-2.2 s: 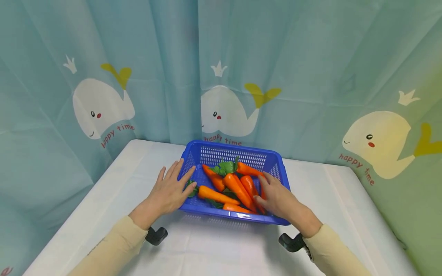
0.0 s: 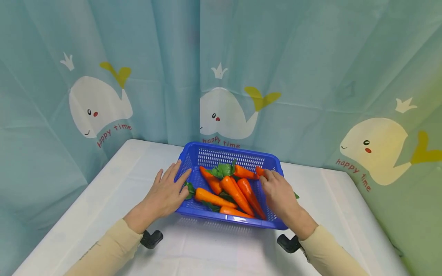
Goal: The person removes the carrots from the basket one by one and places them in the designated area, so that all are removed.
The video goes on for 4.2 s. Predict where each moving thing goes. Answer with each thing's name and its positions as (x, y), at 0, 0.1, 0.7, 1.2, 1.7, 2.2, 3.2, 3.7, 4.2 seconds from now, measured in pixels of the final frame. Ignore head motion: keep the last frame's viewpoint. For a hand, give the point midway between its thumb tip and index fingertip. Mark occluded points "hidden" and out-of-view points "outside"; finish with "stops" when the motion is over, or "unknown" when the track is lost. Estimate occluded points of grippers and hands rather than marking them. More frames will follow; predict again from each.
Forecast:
orange carrot with broad green leaves: (269, 181) (269, 179) (277, 170) (287, 169) (296, 165) (299, 173) (285, 178) (280, 179) (287, 173)
right hand: (265, 186) (265, 184) (274, 175) (287, 176) (293, 179) (288, 185) (283, 183) (280, 181) (289, 174)

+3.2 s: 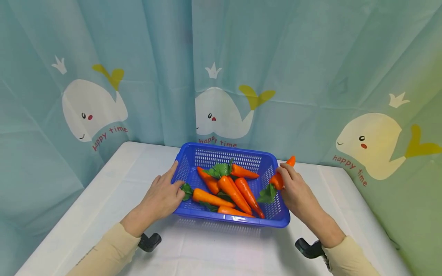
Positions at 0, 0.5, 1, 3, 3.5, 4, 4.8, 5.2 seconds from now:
orange carrot with broad green leaves: (282, 176) (277, 177) (284, 170) (289, 188) (289, 189) (289, 191) (288, 194) (285, 183)
left hand: (181, 186) (182, 186) (181, 186) (184, 174) unknown
right hand: (280, 181) (277, 179) (286, 171) (285, 191) (288, 186) (285, 190) (288, 191) (293, 180)

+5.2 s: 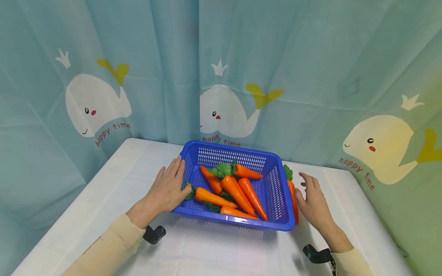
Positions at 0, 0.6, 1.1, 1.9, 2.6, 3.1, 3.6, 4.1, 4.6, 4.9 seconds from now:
orange carrot with broad green leaves: (247, 172) (247, 172) (247, 172) (247, 172) (244, 171) (244, 171) (245, 162) (245, 160) (249, 159) (252, 161)
right hand: (299, 182) (284, 169) (267, 162) (248, 164) (243, 172) (240, 173) (238, 163) (240, 158) (249, 158) (249, 161)

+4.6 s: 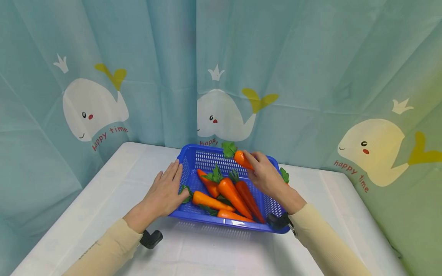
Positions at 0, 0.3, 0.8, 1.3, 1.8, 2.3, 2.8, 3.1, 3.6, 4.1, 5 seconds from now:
orange carrot with broad green leaves: (246, 162) (249, 163) (256, 163) (266, 168) (276, 171) (293, 175) (303, 185) (306, 193) (304, 198) (304, 195) (300, 200)
right hand: (245, 161) (246, 164) (254, 164) (263, 169) (273, 176) (290, 179) (301, 190) (304, 196) (304, 199) (304, 194) (301, 196)

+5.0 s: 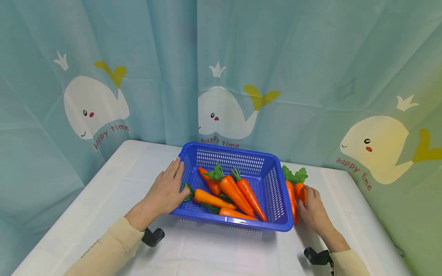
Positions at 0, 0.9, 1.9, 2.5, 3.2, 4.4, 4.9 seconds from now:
orange carrot with spiky green stems: (251, 198) (251, 198) (251, 198) (247, 193) (248, 193) (246, 188) (248, 187)
right hand: (303, 194) (286, 172) (251, 183) (245, 191) (246, 196) (244, 190) (240, 180)

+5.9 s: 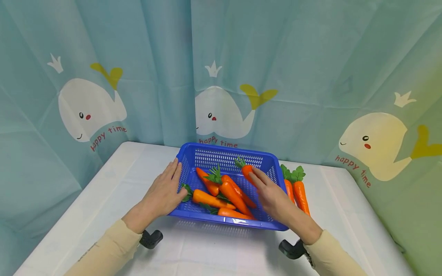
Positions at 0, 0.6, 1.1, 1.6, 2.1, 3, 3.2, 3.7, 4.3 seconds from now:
orange carrot with spiky green stems: (254, 179) (262, 173) (273, 168) (286, 167) (299, 170) (316, 181) (317, 185) (319, 193) (318, 198)
right hand: (253, 182) (261, 177) (271, 174) (284, 175) (297, 175) (310, 185) (313, 186) (315, 194) (315, 199)

